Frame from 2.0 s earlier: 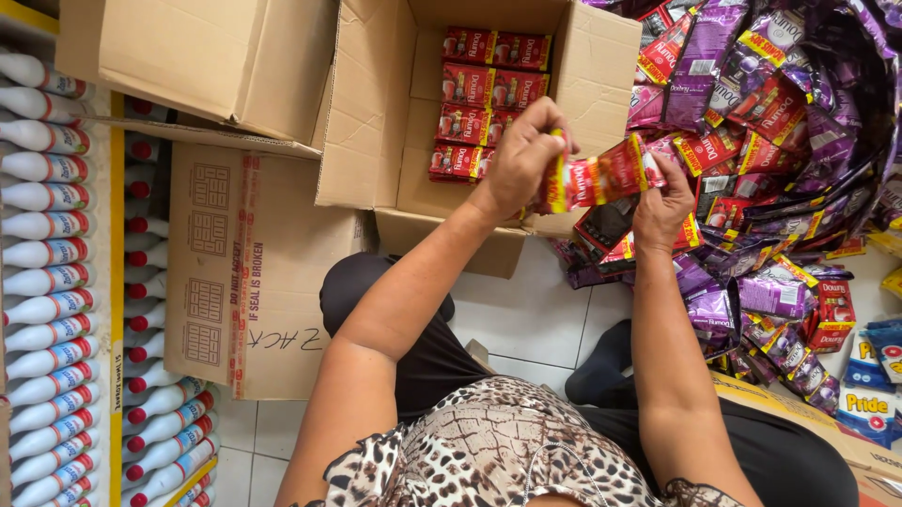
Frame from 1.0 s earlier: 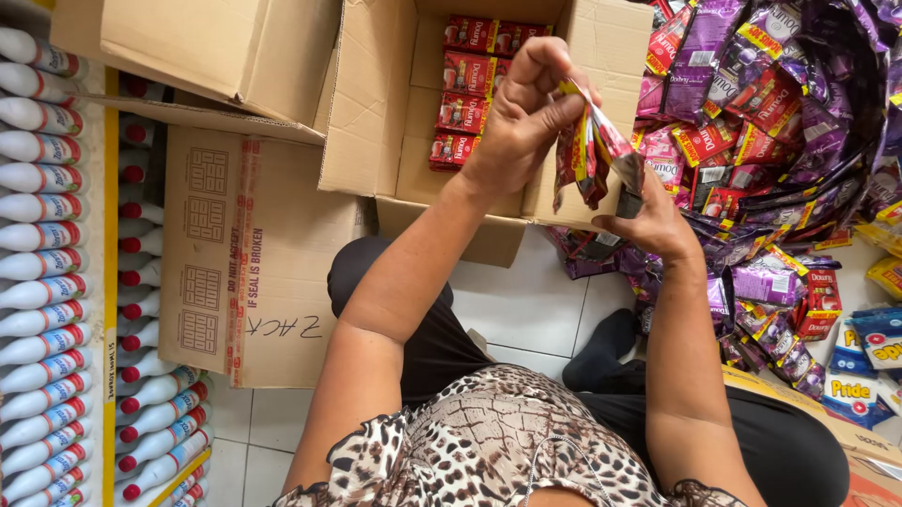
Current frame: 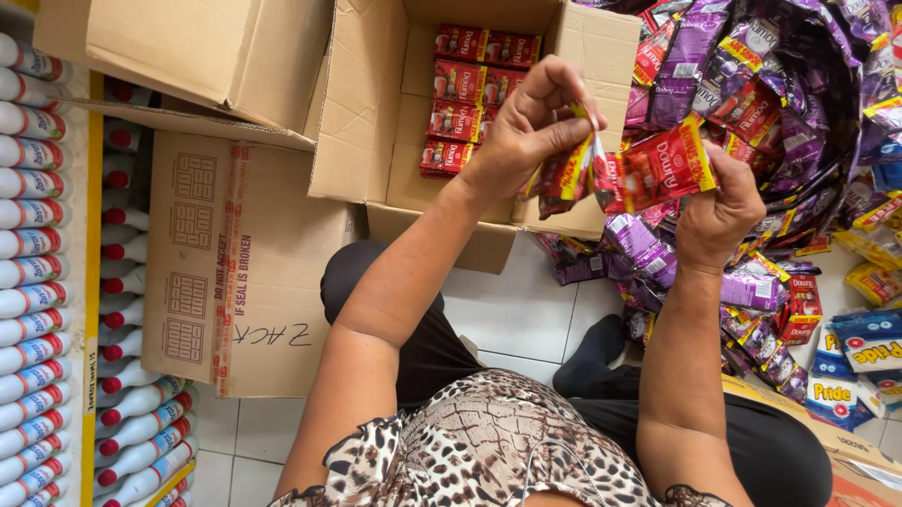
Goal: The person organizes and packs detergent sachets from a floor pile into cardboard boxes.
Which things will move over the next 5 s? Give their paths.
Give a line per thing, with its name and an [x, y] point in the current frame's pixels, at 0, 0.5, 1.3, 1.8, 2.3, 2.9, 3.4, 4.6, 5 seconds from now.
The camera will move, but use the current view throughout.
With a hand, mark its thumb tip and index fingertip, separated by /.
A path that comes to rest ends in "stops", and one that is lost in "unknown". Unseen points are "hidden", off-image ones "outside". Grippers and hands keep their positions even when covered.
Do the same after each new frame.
red Downy sachet strip: [620, 172] [632, 165] [587, 147] [537, 165] [502, 149] [534, 153] [598, 140] [555, 133] [537, 140]
left hand: [586, 124]/[579, 94] [602, 139]/[601, 110] [516, 103]/[494, 79] [511, 102]/[487, 81] [460, 83]/[430, 63] [499, 93]/[469, 77] [575, 127]/[562, 112] [543, 91]/[530, 60] [533, 113]/[503, 66]
right hand: [701, 164]/[707, 144] [716, 129]/[719, 139] [725, 128]/[703, 135] [589, 208]/[594, 164] [541, 215]/[568, 168] [629, 161]/[631, 143] [666, 132]/[673, 114] [557, 154]/[560, 124] [562, 144]/[551, 116]

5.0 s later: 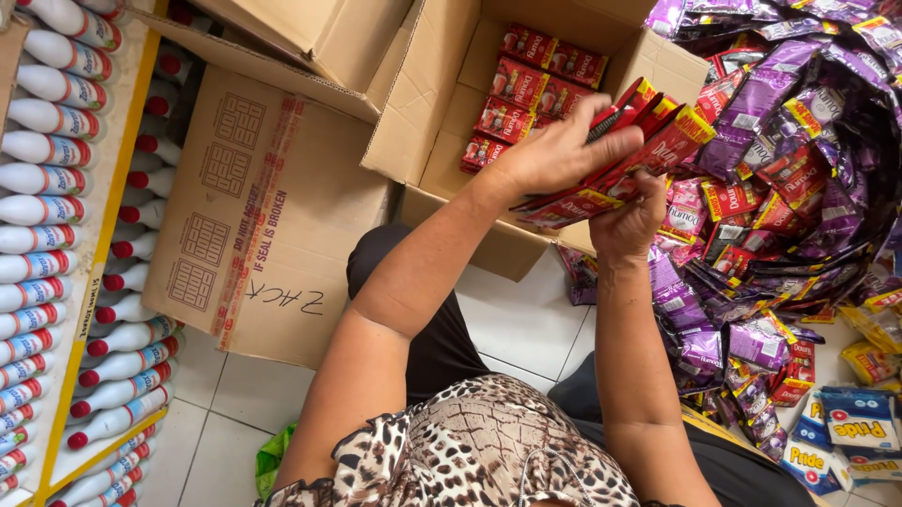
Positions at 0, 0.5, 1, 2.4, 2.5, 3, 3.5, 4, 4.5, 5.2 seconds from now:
red Downy sachet strip: [620, 162] [608, 151] [534, 215] [511, 228] [510, 229] [527, 220] stops
red Downy sachet strip: [779, 214] [779, 214] [779, 214] [779, 214] [779, 214] [779, 214] [779, 214] [802, 254] [801, 297] [883, 326]
left hand: [629, 134]/[604, 80] [612, 163]/[638, 106] [528, 226]/[561, 201] [493, 211]/[474, 168] [495, 210]/[480, 171] [506, 183]/[497, 159] [657, 283]/[662, 279] [669, 327]/[670, 320] [706, 350]/[738, 270] [760, 332]/[770, 291]
right hand: [645, 172]/[639, 140] [657, 152]/[680, 114] [561, 211]/[569, 191] [553, 227]/[550, 197] [552, 225]/[550, 199] [626, 226]/[632, 217] [800, 250]/[837, 256] [763, 276]/[756, 283] [790, 335]/[779, 331] outside

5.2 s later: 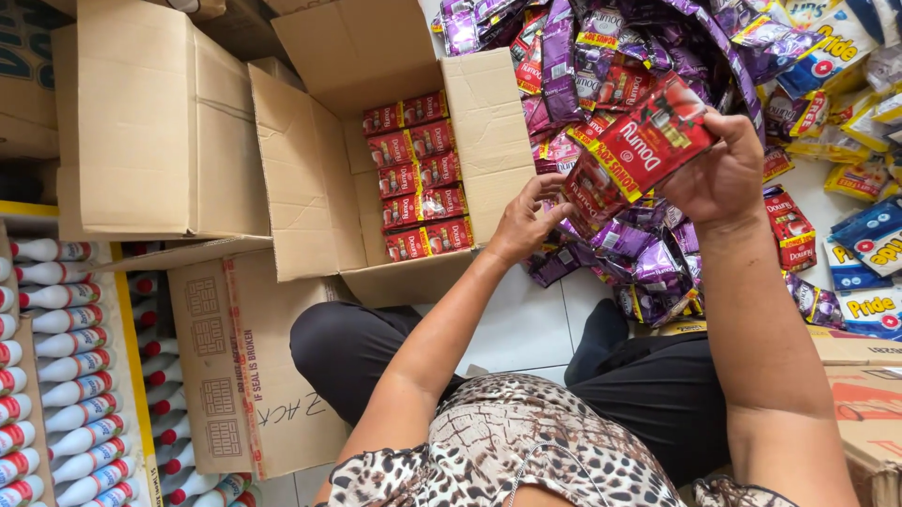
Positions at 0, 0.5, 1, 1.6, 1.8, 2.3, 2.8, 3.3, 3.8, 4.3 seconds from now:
red Downy sachet strip: [631, 152] [629, 160] [626, 157] [616, 166] [609, 167] [560, 193] [507, 184] [492, 208] [531, 211] [522, 191]
left hand: [572, 211]/[563, 179] [566, 219]/[568, 210] [549, 211]/[546, 205] [571, 206]/[571, 189] [571, 200]/[566, 196] [531, 157]/[528, 156] [449, 120]/[453, 126] [427, 181]/[431, 183] [471, 216]/[466, 218] [499, 165]/[497, 165]
right hand: [713, 117]/[679, 103] [710, 98]/[671, 87] [709, 95]/[672, 82] [673, 114]/[638, 110] [655, 120]/[618, 119] [562, 177]/[528, 171] [539, 236]/[506, 229] [539, 226]/[527, 223] [578, 171]/[566, 156] [564, 197]/[542, 169]

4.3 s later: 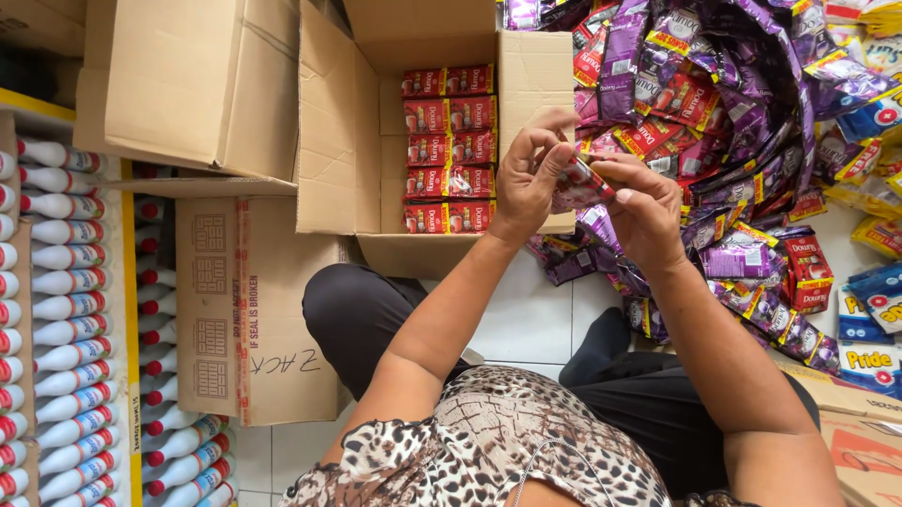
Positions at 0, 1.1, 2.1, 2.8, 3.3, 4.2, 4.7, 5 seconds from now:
red Downy sachet strip: [581, 180] [542, 242] [441, 202] [448, 211] [459, 212] [449, 214] stops
red Downy sachet strip: hidden hidden hidden hidden hidden [673, 186] [667, 188] [650, 190]
left hand: [563, 149]/[560, 149] [499, 209]/[497, 201] [403, 196]/[399, 180] [413, 204]/[417, 192] [426, 197]/[419, 180] [610, 244]/[618, 241] [629, 238]/[627, 202] [658, 209]/[657, 179]
right hand: [621, 194]/[606, 162] [557, 255]/[542, 232] [468, 188]/[461, 181] [480, 197]/[473, 190] [518, 205]/[502, 189] [686, 188]/[688, 183] [665, 196]/[662, 192] [661, 194]/[667, 179]

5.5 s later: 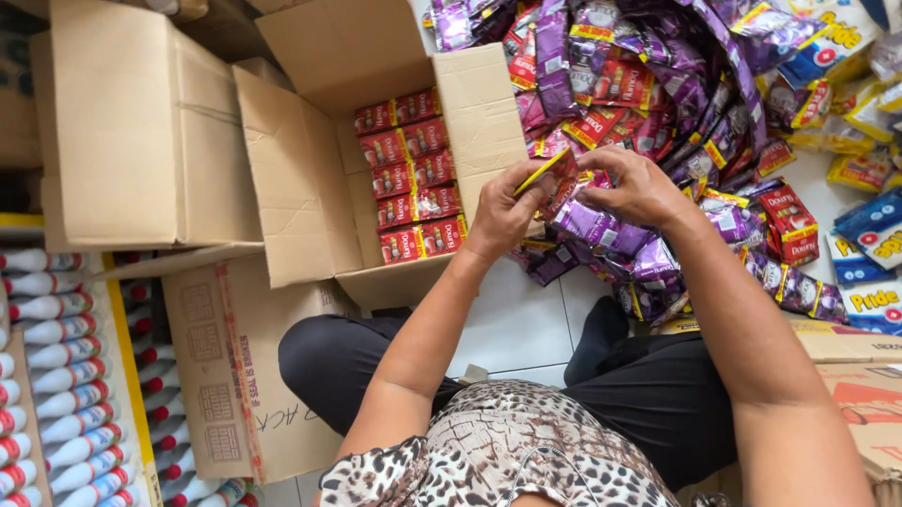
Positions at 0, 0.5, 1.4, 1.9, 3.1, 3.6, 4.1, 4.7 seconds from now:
red Downy sachet strip: [550, 180] [534, 181] [536, 143] [544, 154] [560, 186] [537, 189] [524, 190] [561, 220]
left hand: [548, 180]/[553, 167] [526, 173]/[532, 165] [523, 206]/[512, 155] [520, 193]/[527, 179] [472, 192]/[473, 186] [451, 180]/[448, 173] [470, 182]/[465, 169] [482, 196]/[477, 190]
right hand: [580, 197]/[580, 170] [552, 200]/[544, 185] [575, 164]/[574, 152] [578, 169]/[575, 158] [639, 169]/[626, 163] [626, 194]/[618, 194] [582, 203]/[575, 194] [629, 226]/[625, 226]

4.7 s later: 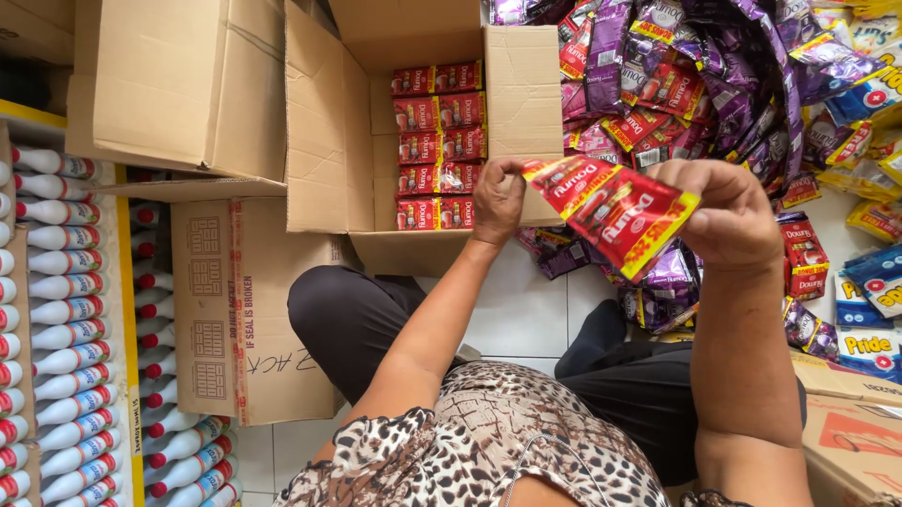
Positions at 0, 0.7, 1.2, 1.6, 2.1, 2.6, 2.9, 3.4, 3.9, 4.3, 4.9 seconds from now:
red Downy sachet strip: [609, 208] [684, 249] [680, 244] [659, 219] [601, 185] [615, 184] [624, 194] [584, 198] [504, 189] [483, 184] [431, 161]
left hand: [525, 173]/[521, 167] [581, 233]/[591, 238] [568, 208]/[582, 218] [537, 187]/[548, 191] [526, 167]/[533, 153] [575, 188]/[583, 171] [613, 219]/[621, 177] [570, 184]/[578, 175] [460, 147]/[468, 142] [425, 160]/[420, 167] [393, 168]/[388, 170]
right hand: [697, 218]/[690, 218] [793, 210]/[781, 229] [807, 207]/[787, 228] [834, 197]/[813, 221] [720, 190]/[705, 187] [664, 196]/[663, 182] [645, 184]/[647, 171] [599, 202]/[607, 154] [527, 229]/[517, 198] [527, 200]/[522, 185] [463, 152]/[453, 135]

